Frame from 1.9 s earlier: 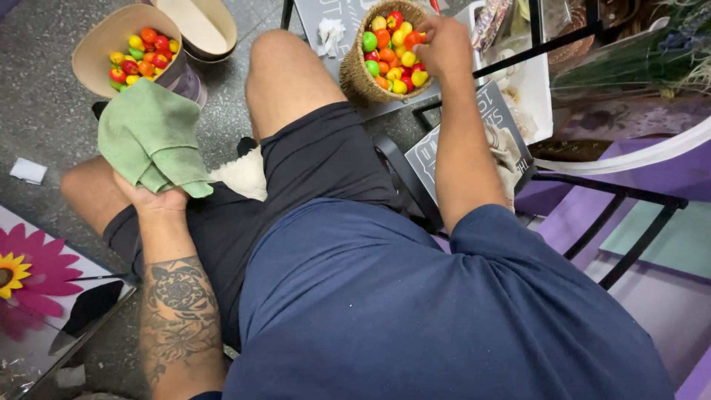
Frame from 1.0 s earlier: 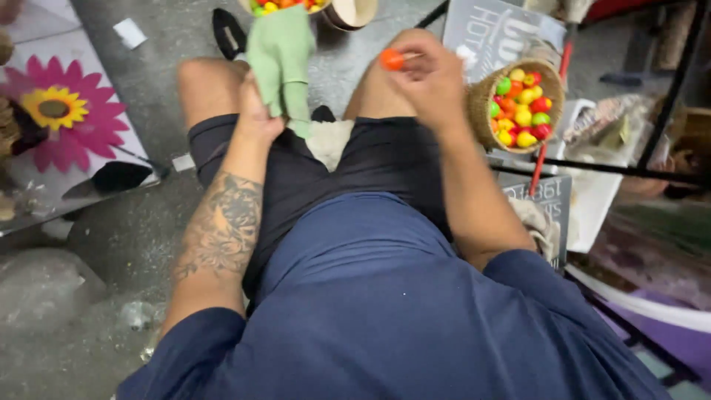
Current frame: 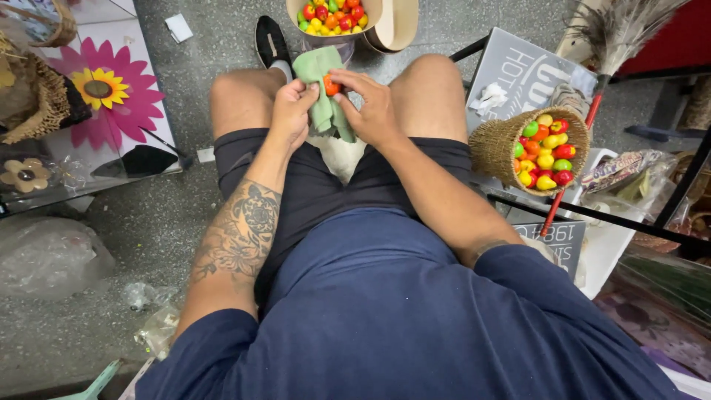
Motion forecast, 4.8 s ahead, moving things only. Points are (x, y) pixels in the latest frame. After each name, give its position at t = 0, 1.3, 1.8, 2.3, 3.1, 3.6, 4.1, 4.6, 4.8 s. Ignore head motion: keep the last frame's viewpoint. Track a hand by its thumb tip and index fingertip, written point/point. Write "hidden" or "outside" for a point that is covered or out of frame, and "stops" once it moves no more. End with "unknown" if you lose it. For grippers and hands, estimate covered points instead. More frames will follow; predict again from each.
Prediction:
green cloth: (318, 83) (322, 98) (322, 102) (321, 98) (320, 93) (318, 92) (318, 111) (326, 102) (317, 105)

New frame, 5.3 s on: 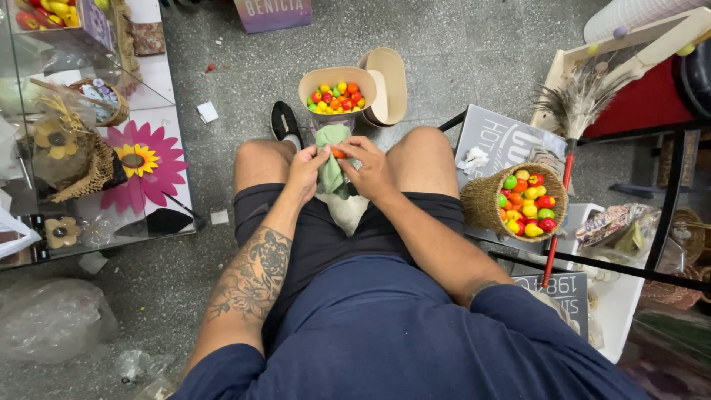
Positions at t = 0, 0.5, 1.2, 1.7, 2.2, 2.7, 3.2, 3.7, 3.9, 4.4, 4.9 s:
left hand: (328, 147)/(331, 148) (331, 151)/(331, 145) (338, 154)/(334, 151) (333, 149)/(327, 147) (330, 148)/(330, 149) (342, 157)/(341, 153) (339, 155)/(340, 154) (331, 149)/(334, 150) stops

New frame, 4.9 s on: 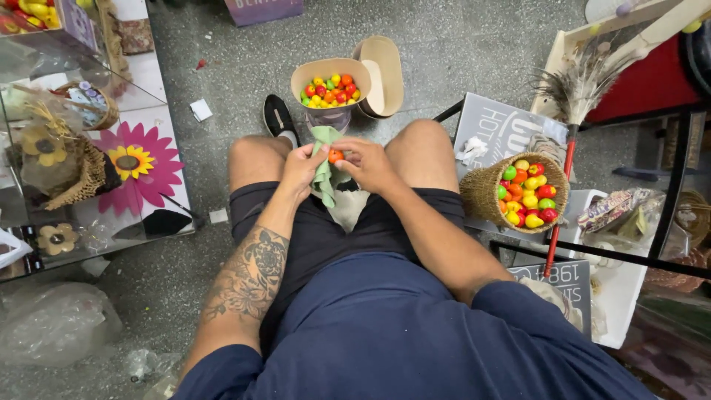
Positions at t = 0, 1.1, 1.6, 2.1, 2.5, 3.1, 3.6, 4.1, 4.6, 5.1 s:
green cloth: (322, 164) (327, 161) (324, 166) (326, 163) (334, 158) (345, 168) (351, 172) (343, 163) (337, 137) (327, 147)
orange artificial fruit: (336, 156) (341, 93) (337, 142) hidden hidden hidden hidden hidden hidden hidden
red artificial fruit: (548, 216) (548, 216) (548, 216) (548, 216) (548, 216) (554, 215) (558, 214) (482, 153) (347, 150) (339, 143)
left hand: (328, 146)/(328, 148) (322, 148)/(327, 148) (321, 149)/(322, 151) (320, 149)/(319, 150) (327, 164)/(323, 147) (337, 171)/(340, 160) (342, 171)/(346, 160) (330, 162)/(336, 153) (335, 155)/(337, 141) (330, 147)/(333, 145)
right hand: (338, 163)/(332, 146) (337, 105)/(341, 85) (335, 147)/(333, 140) (343, 129)/(351, 121) (355, 124)/(353, 113) (555, 192)/(566, 185) (548, 220)/(557, 211) (478, 165)/(478, 145) (352, 141)/(350, 139) (338, 151)/(339, 137)

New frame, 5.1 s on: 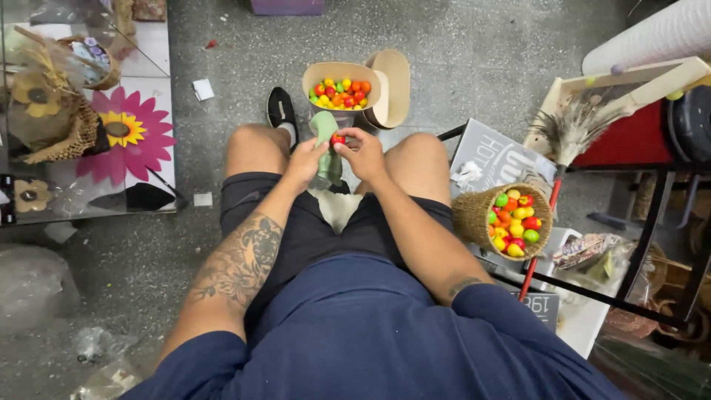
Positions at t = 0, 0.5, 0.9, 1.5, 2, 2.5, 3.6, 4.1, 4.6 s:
green cloth: (325, 142) (324, 147) (324, 153) (327, 169) (323, 157) (329, 147) (329, 160) stops

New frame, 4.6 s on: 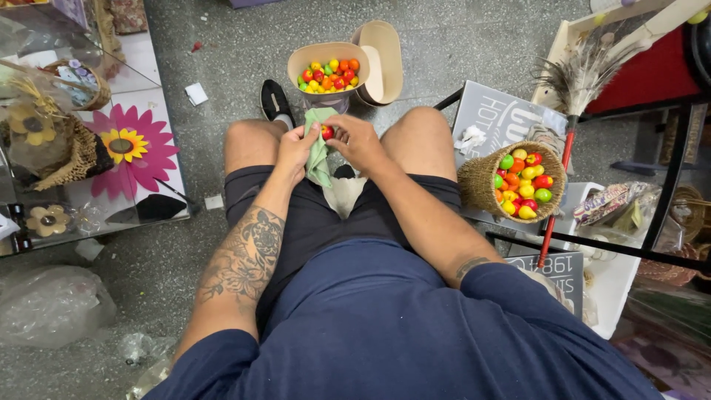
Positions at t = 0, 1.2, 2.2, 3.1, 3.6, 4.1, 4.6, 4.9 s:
green cloth: (318, 147) (317, 148) (317, 151) (314, 145) (313, 139) (317, 133) (332, 139) (330, 140)
left hand: (317, 124)/(319, 128) (321, 125)/(321, 129) (331, 131)/(327, 134) (316, 128)/(313, 130) (314, 128)/(309, 126) (310, 132)/(308, 122) (321, 133)/(326, 125) (320, 133)/(320, 122)
right hand: (328, 143)/(323, 126) (329, 141)/(323, 123) (326, 145)/(326, 126) (321, 143)/(324, 124) (341, 121)/(347, 108) (453, 106)/(464, 95) (584, 165)/(596, 151) (539, 200)/(545, 186)

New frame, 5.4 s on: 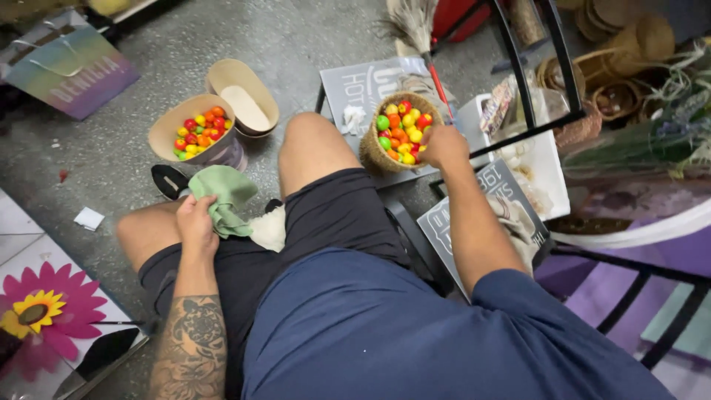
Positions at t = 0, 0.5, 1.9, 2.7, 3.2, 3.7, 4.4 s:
green cloth: (224, 197) (235, 186) (231, 202) (233, 206) (231, 206) stops
yellow artificial fruit: (368, 146) (303, 129) (219, 173) stops
left hand: (210, 196)/(204, 186) (210, 185)/(208, 177) (215, 183)/(215, 180) (219, 180)/(222, 181) (209, 180)/(221, 183) stops
right hand: (418, 158)/(424, 147) (304, 144)/(300, 112) (228, 181)/(220, 172) (227, 187)/(218, 177) (227, 186)/(214, 175) stops

